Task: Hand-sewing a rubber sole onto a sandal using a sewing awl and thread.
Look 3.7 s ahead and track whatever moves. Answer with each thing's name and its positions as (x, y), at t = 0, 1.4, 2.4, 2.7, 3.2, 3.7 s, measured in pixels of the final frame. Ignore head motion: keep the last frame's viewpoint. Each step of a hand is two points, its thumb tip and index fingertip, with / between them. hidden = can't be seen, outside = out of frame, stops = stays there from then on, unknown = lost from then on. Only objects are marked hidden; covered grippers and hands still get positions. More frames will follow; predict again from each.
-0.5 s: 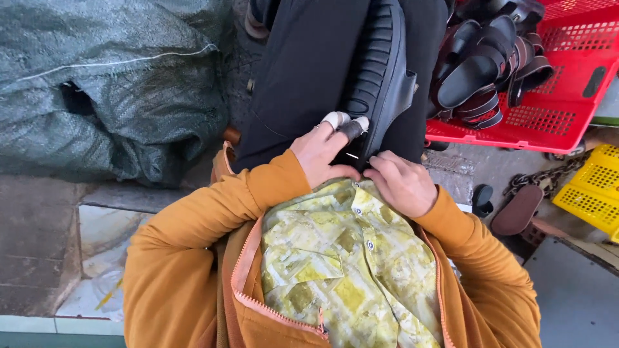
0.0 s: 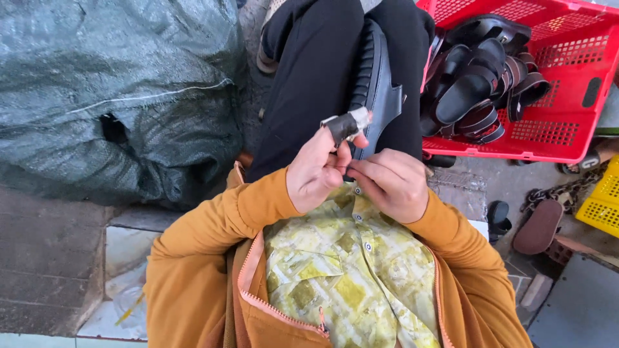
wooden-handled sewing awl: hidden (386, 174) (371, 161) (441, 148) (538, 131) (487, 154)
thin black sewing thread: hidden (186, 93) (310, 130) (330, 132) (376, 161) (356, 143)
left hand: (337, 181)/(363, 115) (258, 152)/(217, 153) (343, 163)/(338, 145) (343, 161)/(338, 146) (307, 154)/(304, 144) (337, 178)/(344, 133)
right hand: (353, 172)/(353, 161) (411, 108)/(408, 107) (367, 162)/(368, 153) (402, 169)/(384, 160) (538, 150)/(540, 133) (473, 161)/(494, 144)

